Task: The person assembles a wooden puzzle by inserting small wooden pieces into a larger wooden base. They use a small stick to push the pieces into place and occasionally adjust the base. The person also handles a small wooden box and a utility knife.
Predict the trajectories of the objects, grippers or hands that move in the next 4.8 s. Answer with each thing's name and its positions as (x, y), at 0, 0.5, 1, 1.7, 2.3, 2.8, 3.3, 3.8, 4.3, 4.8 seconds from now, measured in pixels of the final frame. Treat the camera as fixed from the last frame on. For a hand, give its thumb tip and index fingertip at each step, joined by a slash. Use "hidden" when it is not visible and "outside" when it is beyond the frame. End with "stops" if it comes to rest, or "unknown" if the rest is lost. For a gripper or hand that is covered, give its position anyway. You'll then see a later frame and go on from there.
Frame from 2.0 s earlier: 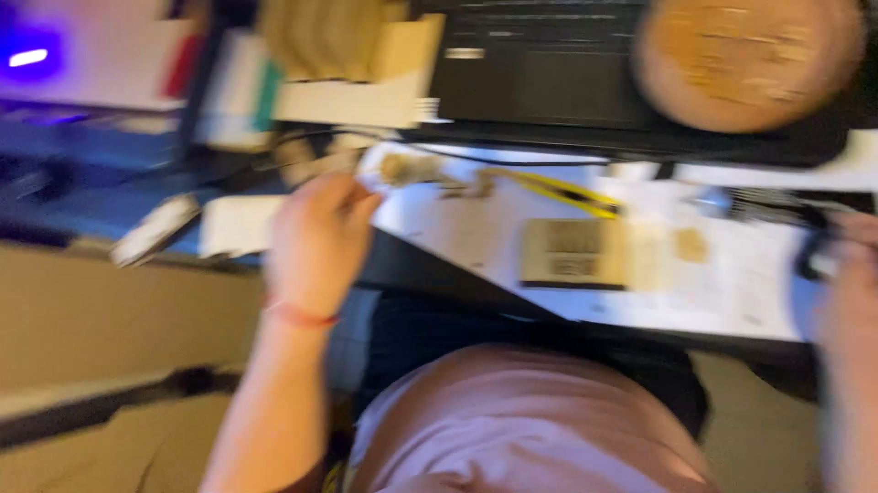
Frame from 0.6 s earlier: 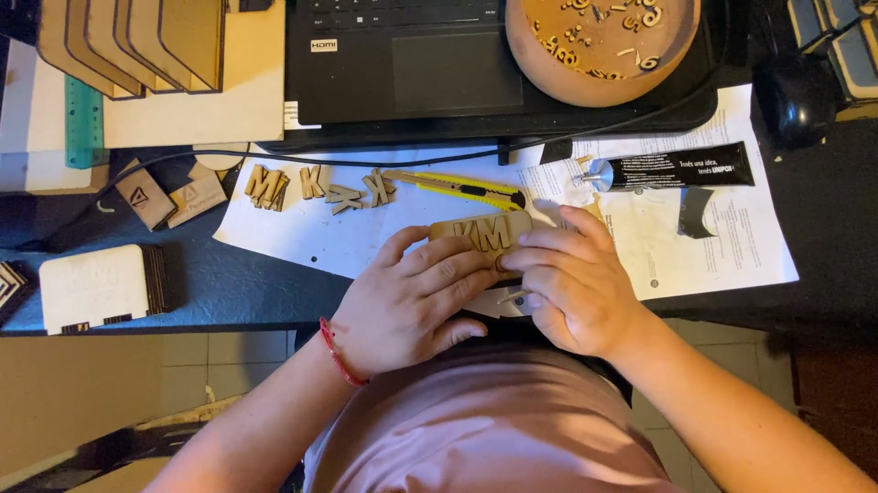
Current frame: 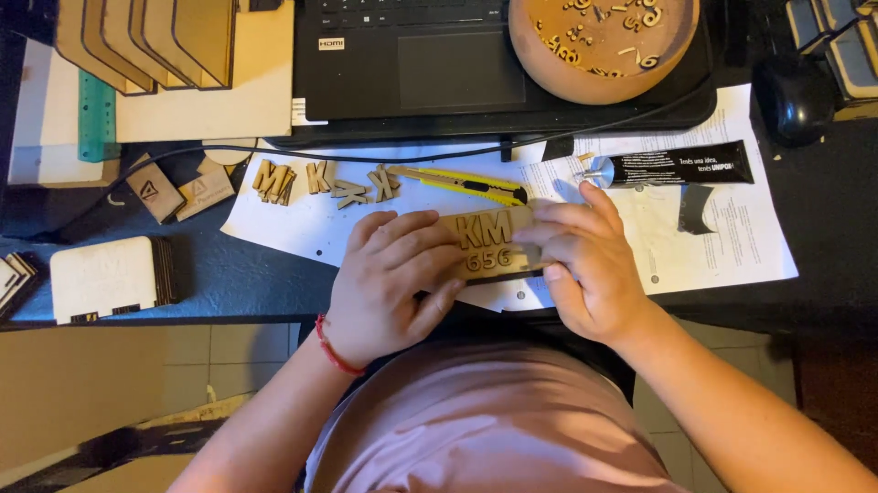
wooden box with raised KM 656 lettering: (487, 246) (488, 246) (494, 240) (488, 245) (495, 267) (494, 290) (486, 306) (489, 309) (710, 264) outside
thin wooden stick: hidden hidden hidden hidden (579, 214) (556, 154) (556, 198) (726, 208) outside outside
left hand: (464, 281)/(462, 256) (471, 289)/(474, 269) (486, 314)/(491, 262) (467, 299)/(458, 195) (489, 293)/(437, 207) (456, 317)/(461, 235) (479, 317)/(466, 254) (483, 291)/(468, 236) (467, 264)/(449, 219) (462, 261)/(444, 212)
right hand: (550, 268)/(536, 270) (538, 290)/(529, 290) (550, 289)/(537, 290) (609, 242)/(593, 239) (589, 238)/(580, 198) (571, 190)/(550, 144) (567, 229)/(551, 189) (597, 264)/(589, 224) (871, 247)/outside outside

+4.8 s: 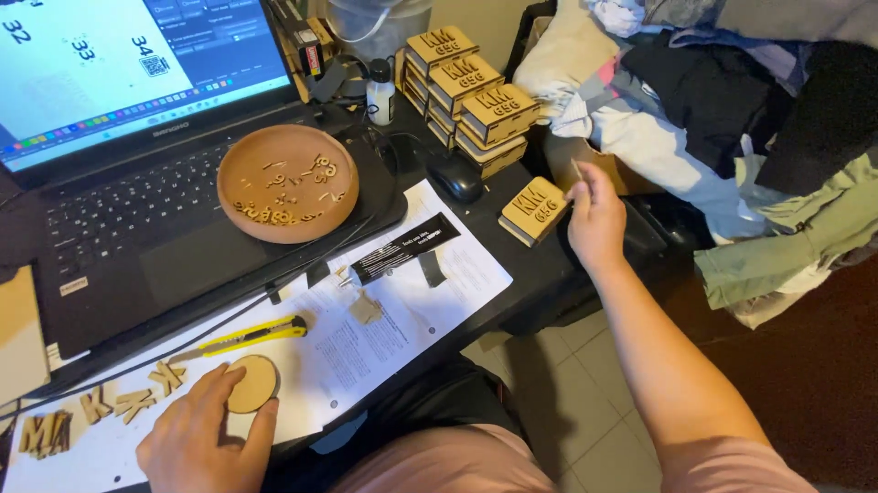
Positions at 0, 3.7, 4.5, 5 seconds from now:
wooden box with raised KM 656 lettering: (535, 211) hidden (425, 204) (425, 204)
plain wooden box with faint engraving: outside outside outside (285, 374)
round wooden disc: (250, 383) (198, 394) stops
thin wooden stick: (578, 173) hidden hidden (332, 388)
left hand: (270, 402)/(238, 368) outside outside (198, 426)/(214, 438)
right hand: (584, 184)/(581, 163) (478, 279)/(474, 277) (450, 271)/(453, 267) (338, 394)/(322, 378)

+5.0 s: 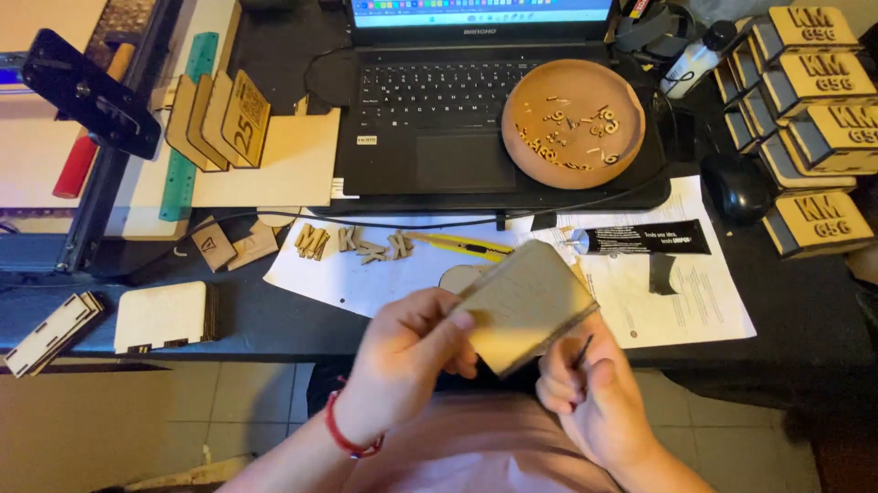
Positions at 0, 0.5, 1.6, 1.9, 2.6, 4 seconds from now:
plain wooden box with faint engraving: (524, 308) (553, 341) (566, 384) (524, 341) (501, 308) (477, 307)
round wooden disc: (460, 279) (465, 289) (542, 363) hidden hidden hidden
thin wooden stick: (583, 351) hidden hidden hidden hidden (531, 330)
left hand: (467, 315)/(468, 331) (466, 293)/(447, 274) (525, 407)/(519, 366) (538, 395)/(505, 301) (483, 353)/(508, 259) (426, 329)/(470, 272)
right hand: (598, 362)/(568, 333) (573, 360)/(593, 392) (575, 403)/(562, 384) (538, 359)/(546, 396) (528, 336)/(524, 377) (525, 338)/(513, 317)

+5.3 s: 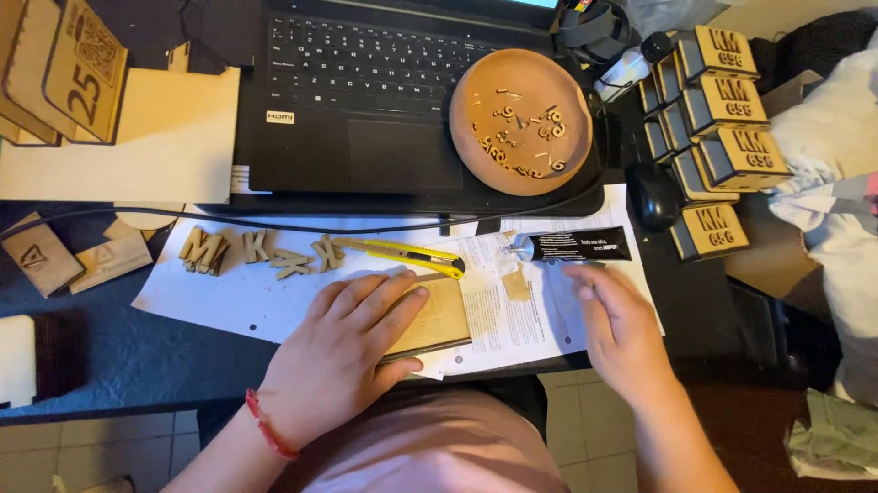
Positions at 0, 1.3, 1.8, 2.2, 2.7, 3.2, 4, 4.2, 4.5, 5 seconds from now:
thin wooden stick: hidden (530, 274) (522, 261) (519, 260) (518, 260) (517, 261) (522, 262) (521, 263) (523, 264) (531, 261)
wooden letter K: (327, 252) hidden hidden hidden (314, 303) (313, 315) stops
left hand: (421, 366)/(425, 294) (310, 285)/(342, 262) (317, 283)/(342, 258) (314, 282)/(325, 260) (311, 309)/(320, 288) (310, 319)/(319, 301) stops
right hand: (589, 291)/(565, 273) (546, 292)/(538, 276) (534, 280)/(531, 266) (531, 279)/(527, 261) (530, 278)/(524, 260) (533, 271)/(521, 263) (537, 279)/(527, 268) (539, 278)/(526, 267) (547, 271)/(529, 265) (550, 267)/(531, 256)

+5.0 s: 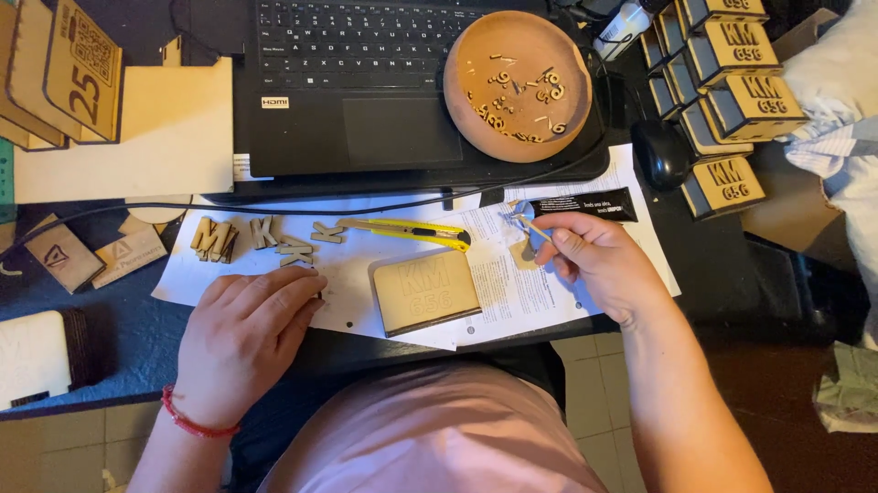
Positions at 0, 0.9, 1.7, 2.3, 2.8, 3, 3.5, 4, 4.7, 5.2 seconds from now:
thin wooden stick: (536, 230) (655, 132) outside (649, 352) (621, 378) (617, 373) (617, 370) (629, 383) (639, 364) (647, 377)
wooden letter K: (318, 294) (375, 285) (406, 294) (509, 346) (570, 382) (573, 385) (574, 387) (584, 389) (606, 400) (607, 404)
left hand: (317, 300)/(321, 280) (364, 302)/(372, 276) (393, 315)/(402, 288) (474, 352)/(504, 314) (541, 388)/(575, 338) (544, 386)/(575, 337) (548, 385)/(582, 338) (559, 386)/(597, 350) (577, 393)/(615, 359) (577, 394)/(615, 361)
right hand: (555, 235)/(536, 226) (689, 156)/(662, 126) (860, 132)/outside (697, 356)/(704, 338) (691, 383)/(674, 368) (679, 377)/(668, 363) (690, 375)/(661, 354) (691, 375)/(667, 363) (698, 360)/(677, 348) (705, 368)/(681, 357)

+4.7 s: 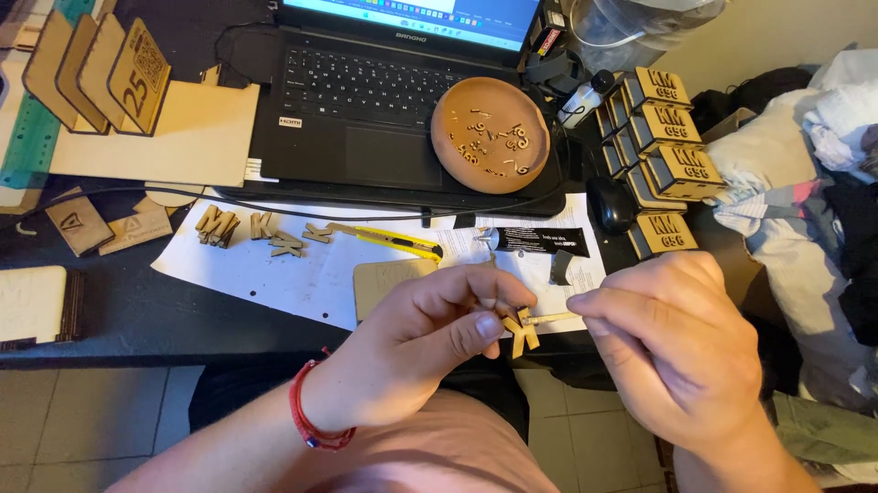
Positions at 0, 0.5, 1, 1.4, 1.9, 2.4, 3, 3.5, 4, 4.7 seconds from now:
thin wooden stick: (553, 318) (558, 327) (556, 329) (559, 331) (553, 339) (555, 337) (551, 336) (552, 350) (556, 326) (548, 346)
left hand: (498, 319)/(532, 306) (499, 322)/(532, 309) (499, 320)/(533, 306) (500, 321)/(531, 305) (499, 322)/(525, 296) (500, 317)/(529, 297) (493, 317)/(523, 294) (498, 323)/(524, 303) (497, 324)/(525, 306) (515, 346)/(511, 330)
right hand: (594, 313)/(579, 304) (597, 318)/(582, 311) (593, 322)/(578, 316) (599, 325)/(581, 322) (586, 339)/(570, 328) (589, 333)/(576, 325) (593, 339)/(576, 327) (591, 347)/(574, 336) (589, 330)/(575, 319) (575, 363)/(562, 341)

